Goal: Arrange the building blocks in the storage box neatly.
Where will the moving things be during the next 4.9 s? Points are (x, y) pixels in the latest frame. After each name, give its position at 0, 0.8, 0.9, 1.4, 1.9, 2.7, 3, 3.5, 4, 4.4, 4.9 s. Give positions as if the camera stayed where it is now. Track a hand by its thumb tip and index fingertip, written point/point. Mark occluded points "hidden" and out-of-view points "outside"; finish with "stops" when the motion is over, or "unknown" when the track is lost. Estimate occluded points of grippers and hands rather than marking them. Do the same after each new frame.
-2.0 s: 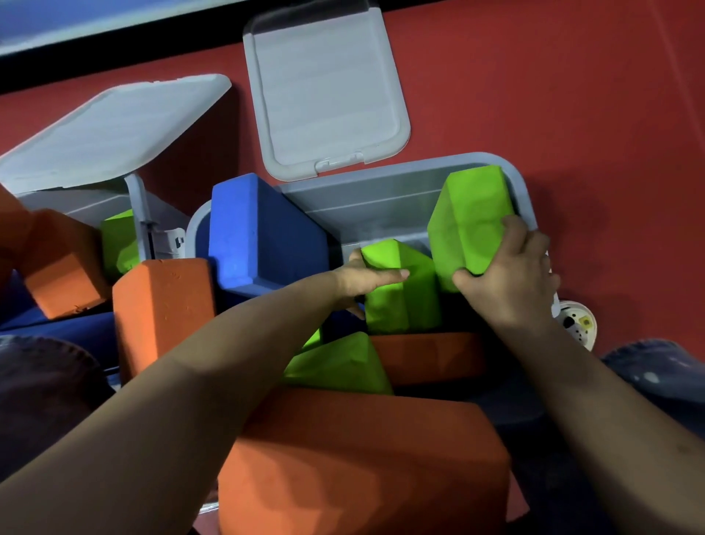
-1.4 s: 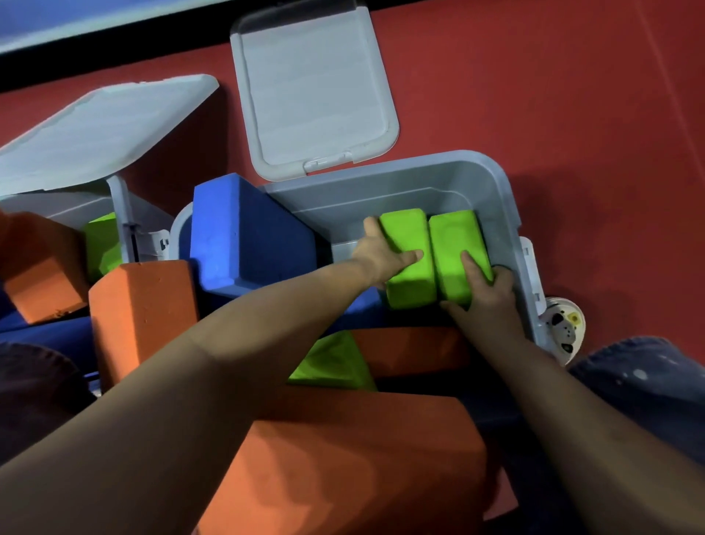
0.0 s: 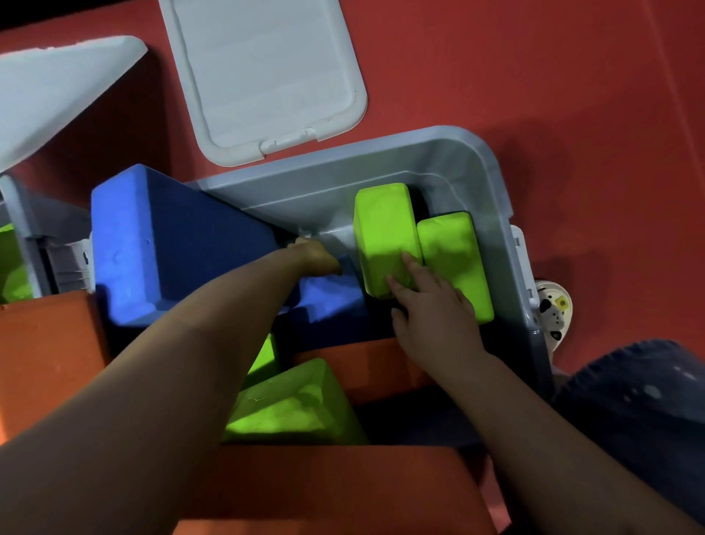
green foam block: (455, 265) (455, 265) (455, 265) (455, 265) (455, 265) (455, 265) (455, 265) (455, 265) (439, 260) (430, 222) (434, 229)
blue foam block: (328, 300) (326, 299) (326, 298) (325, 300) (325, 298) (330, 301) (323, 255) (316, 262) (329, 261) (331, 262) (316, 263)
left hand: (341, 272)/(317, 249) (338, 296)/(323, 291) (338, 298)/(321, 294) (345, 286)/(318, 261) (311, 309)/(307, 286) (339, 313)/(296, 274) (337, 264)/(287, 182) (344, 268)/(276, 210) (336, 246)/(291, 205) (328, 249)/(302, 191) (314, 184)/(310, 156)
right hand: (392, 308)/(382, 272) (393, 315)/(388, 271) (392, 317)/(388, 271) (375, 326)/(391, 269) (386, 329)/(392, 268) (394, 329)/(395, 269) (391, 331)/(391, 271) (389, 321)/(386, 277) (418, 321)/(459, 241) (409, 277)/(438, 217) (338, 279)/(339, 220)

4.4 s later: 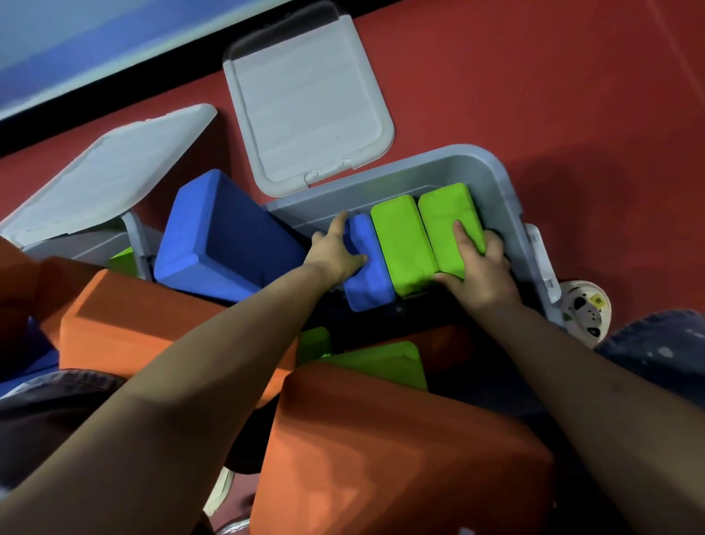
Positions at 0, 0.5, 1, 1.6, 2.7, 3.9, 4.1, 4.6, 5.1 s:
blue foam block: (222, 239) (222, 239) (230, 254) (301, 272) (284, 272) stops
orange foam block: (160, 331) (160, 331) (160, 331) (160, 331) (192, 339) (202, 303) (202, 303) (202, 303) (224, 314)
orange foam block: (399, 458) (399, 458) (399, 458) (399, 458) (394, 437) (380, 307) (389, 216) (407, 231) (400, 247)
green foam block: (378, 365) (378, 365) (378, 365) (378, 365) (378, 365) (347, 394) (368, 327) (389, 305) (336, 338)
left hand: (365, 254)/(341, 208) (351, 199)/(347, 178) (234, 204)/(191, 167) (310, 265)/(275, 234) (192, 345)/(152, 338) (312, 387)/(306, 321) (333, 321)/(309, 265) (353, 313)/(355, 287) (189, 325)/(186, 309)
right hand: (436, 275)/(459, 222) (373, 274)/(372, 226) (299, 259)/(317, 241) (345, 266)/(353, 251) (352, 365)/(403, 318) (431, 323)/(441, 275) (419, 249)/(420, 196) (389, 301)/(410, 231) (331, 363)/(350, 307)

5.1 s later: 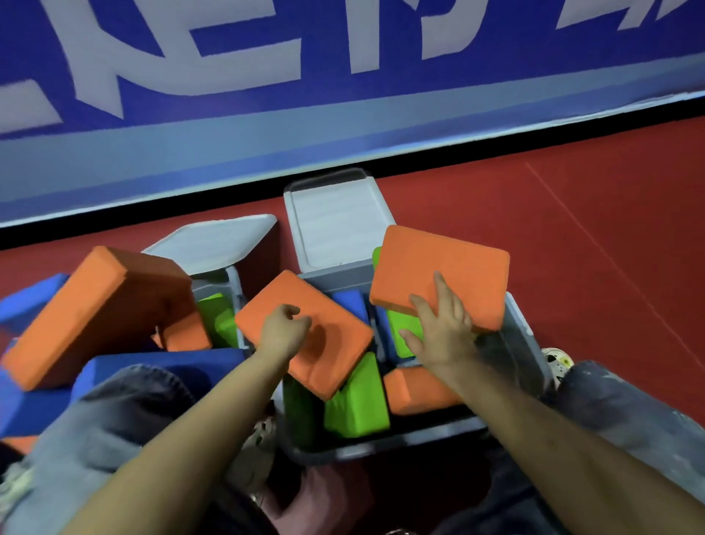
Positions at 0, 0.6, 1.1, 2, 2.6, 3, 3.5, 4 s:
orange foam block: (305, 332) (309, 328) (306, 306) (323, 374) (313, 376) (322, 382) (314, 390) (316, 395)
green foam block: (358, 399) (358, 399) (358, 399) (365, 394) (369, 391) (365, 384) (366, 374) (364, 364)
left hand: (307, 318)/(300, 311) (288, 347)/(258, 333) (277, 340)/(285, 342) (299, 325)/(293, 328) (302, 351)/(301, 315) (338, 345)/(307, 322) (326, 355)/(307, 329) (332, 361)/(309, 337)
right hand: (403, 340)/(414, 306) (309, 360)/(330, 365) (305, 333)/(365, 296) (299, 390)/(347, 335) (359, 399)/(386, 386) (345, 413)/(386, 373) (348, 407)/(389, 364) (344, 392)/(384, 378)

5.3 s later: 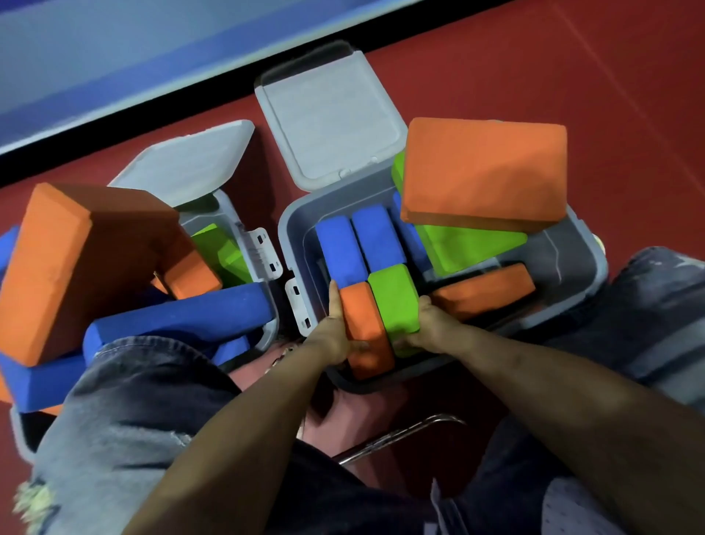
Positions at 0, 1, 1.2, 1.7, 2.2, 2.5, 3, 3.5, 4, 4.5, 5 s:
orange foam block: (365, 328) (367, 317) (367, 315) (373, 312) (382, 327) stops
orange foam block: (485, 173) (485, 173) (485, 173) (485, 173) (485, 173) (485, 173) (485, 173) (485, 173) (485, 173) (485, 173) (401, 205)
green foam block: (463, 240) (463, 240) (463, 240) (463, 240) (463, 240) (463, 240) (463, 240) (463, 240) (463, 240) (459, 241) (388, 274)
green foam block: (395, 302) (403, 300) (402, 299) (407, 299) (416, 301) stops
orange foam block: (483, 292) (483, 292) (483, 292) (483, 292) (473, 287) (476, 288) (489, 278) (504, 286) (507, 283) (507, 280) (487, 281)
left hand: (366, 346)/(326, 280) (369, 356)/(365, 299) (371, 341)/(365, 297) (386, 333)/(370, 308) (447, 306)/(442, 288) (457, 314)/(448, 285) (470, 308)/(459, 272) (480, 283)/(458, 269) (424, 254)/(413, 266) (451, 247)/(435, 235) (366, 286)/(353, 259)
right hand: (392, 347)/(413, 310) (408, 340)/(384, 294) (406, 346)/(381, 301) (412, 319)/(396, 294) (509, 259)/(519, 256) (497, 259)/(503, 255) (510, 245)/(509, 252) (524, 249)/(534, 253) (514, 267)/(551, 253) (521, 268)/(555, 254) (484, 276)/(532, 235)

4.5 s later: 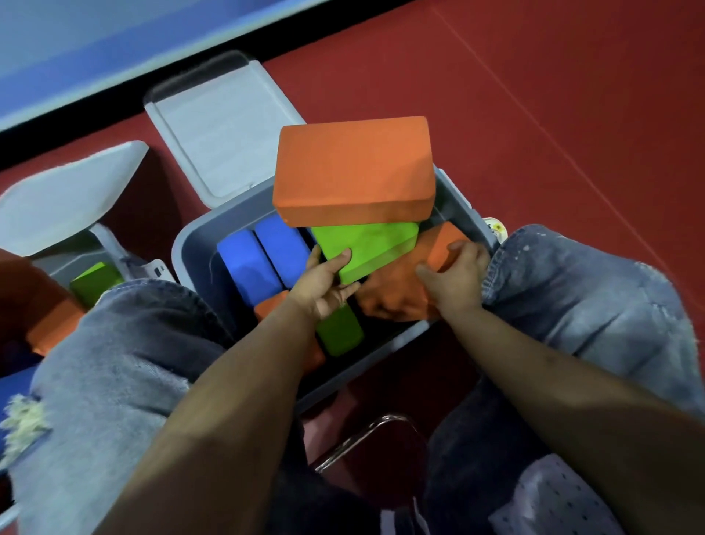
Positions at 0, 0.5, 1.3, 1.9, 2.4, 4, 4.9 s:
orange foam block: (354, 171) (289, 218) (252, 243) (315, 157) (449, 229) (402, 275) (406, 283)
green foam block: (363, 245) (296, 290) (272, 313) (263, 273) (325, 261) (330, 215) (516, 167)
orange foam block: (412, 278) (392, 281) (368, 297) stops
left hand: (353, 253)/(340, 242) (271, 308)/(257, 281) (243, 333)/(239, 315) (243, 288)/(225, 286) (273, 244)/(241, 249) (290, 248)/(294, 251) unknown
right hand: (421, 264)/(450, 246) (387, 278)/(427, 231) (330, 246)/(332, 255) (364, 174)/(399, 153) (456, 247)/(500, 187) (386, 299)/(394, 279) (523, 172)/(596, 93)

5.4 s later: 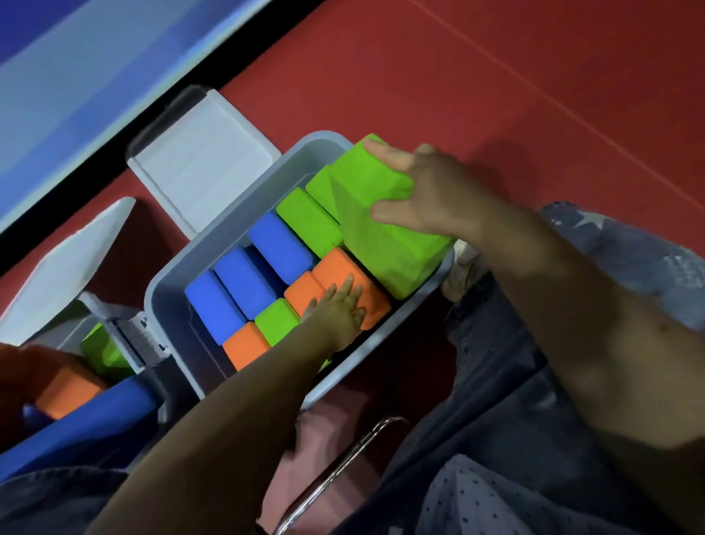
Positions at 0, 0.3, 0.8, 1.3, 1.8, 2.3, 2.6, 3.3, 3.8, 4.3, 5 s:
green foam block: (388, 217) (383, 231) (388, 263) (381, 260) (383, 262) (377, 264) (357, 261) stops
left hand: (364, 306)/(359, 281) (364, 308)/(356, 286) (360, 245)/(353, 205) (367, 287)/(365, 245) (368, 287)/(371, 249) (361, 276)/(364, 255) (263, 329)/(269, 305) (125, 391)/(147, 399) (141, 442)/(151, 425) (106, 515)/(101, 481) (170, 431)/(167, 408)
right hand: (367, 205)/(364, 133) (363, 230)/(361, 166) (368, 257)/(359, 203) (392, 271)/(387, 227) (395, 273)/(389, 232) (387, 249)/(390, 242) (300, 291)/(311, 256) (169, 367)/(186, 374) (134, 380)/(148, 388) (133, 457)/(162, 459) (191, 411)/(206, 407)

